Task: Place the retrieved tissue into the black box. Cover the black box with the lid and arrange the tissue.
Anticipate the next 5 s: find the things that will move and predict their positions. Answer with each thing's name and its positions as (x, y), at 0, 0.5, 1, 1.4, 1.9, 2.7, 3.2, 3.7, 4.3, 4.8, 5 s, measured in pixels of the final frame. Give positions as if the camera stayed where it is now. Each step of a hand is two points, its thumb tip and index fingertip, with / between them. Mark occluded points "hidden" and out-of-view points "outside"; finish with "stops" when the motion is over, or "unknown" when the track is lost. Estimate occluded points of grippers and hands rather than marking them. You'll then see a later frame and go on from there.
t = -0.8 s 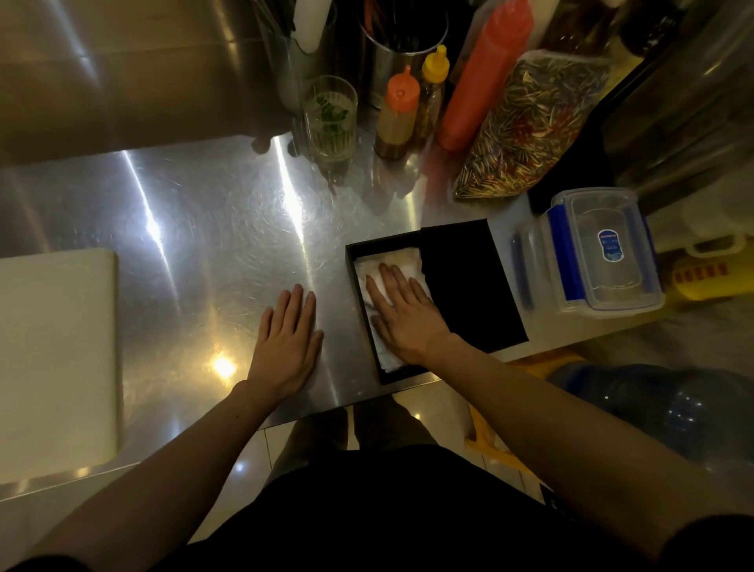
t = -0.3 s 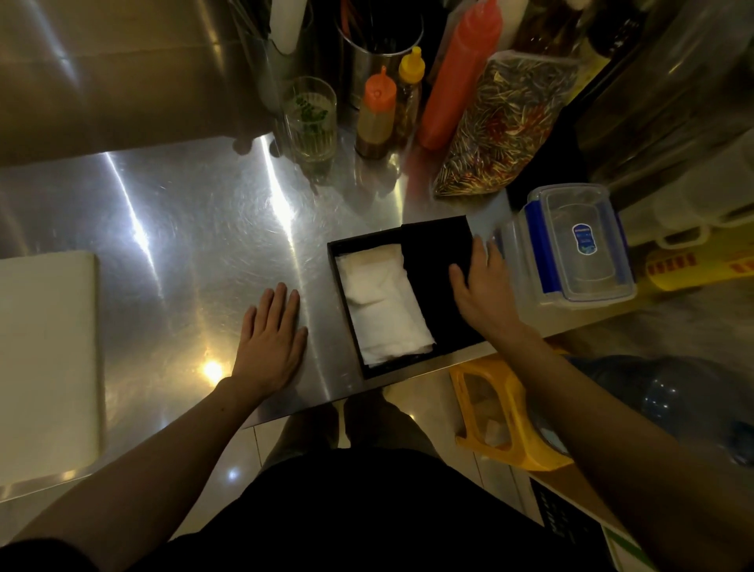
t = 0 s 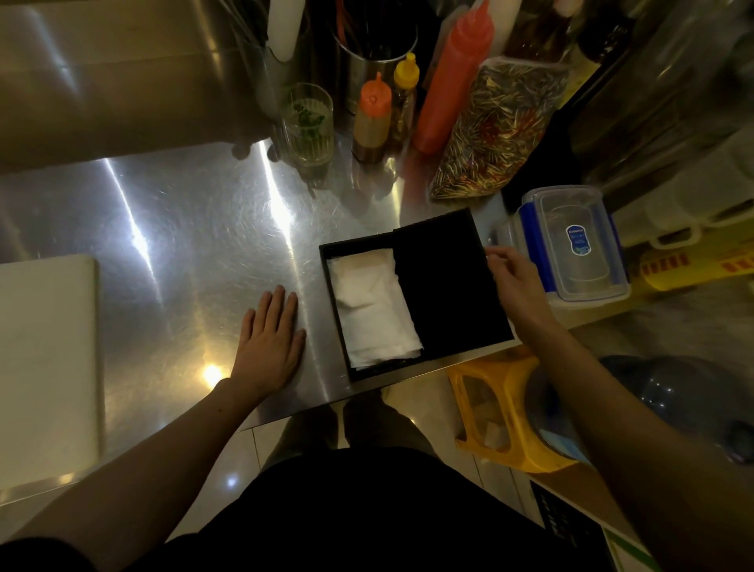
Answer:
black tissue box with hinged lid: (412, 295) (373, 305) (372, 307) (372, 306) (343, 254) (252, 239) (265, 270) (280, 289) (281, 297) stops
white tissue stack: (375, 307) hidden hidden hidden hidden hidden (246, 239) (268, 279) (275, 287) (276, 276) (279, 276)
left hand: (301, 329)/(289, 296) (304, 328)/(291, 294) (305, 328)/(292, 294) (330, 290)/(343, 300) (292, 227)/(310, 226) (158, 211)/(186, 215) (206, 265)/(211, 246) (236, 323)/(220, 270) (248, 329)/(228, 283) stops
right hand: (490, 259)/(475, 255) (388, 293)/(410, 269) (386, 296)/(399, 283) (385, 297)/(392, 294) (378, 256)/(374, 237) (297, 206)/(285, 218) (291, 252)/(293, 228) (305, 304)/(305, 255) (262, 298)/(281, 265) (268, 291)/(281, 276) (274, 295)/(288, 279)

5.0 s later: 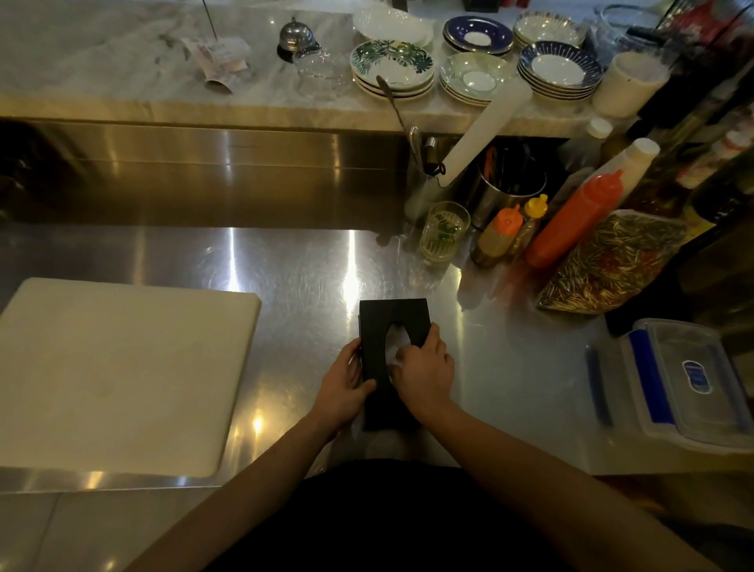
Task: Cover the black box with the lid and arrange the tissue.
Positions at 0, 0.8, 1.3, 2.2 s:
right hand: (392, 361)/(404, 350) (409, 349)/(409, 350) (420, 347)/(419, 351) (429, 356)/(422, 351)

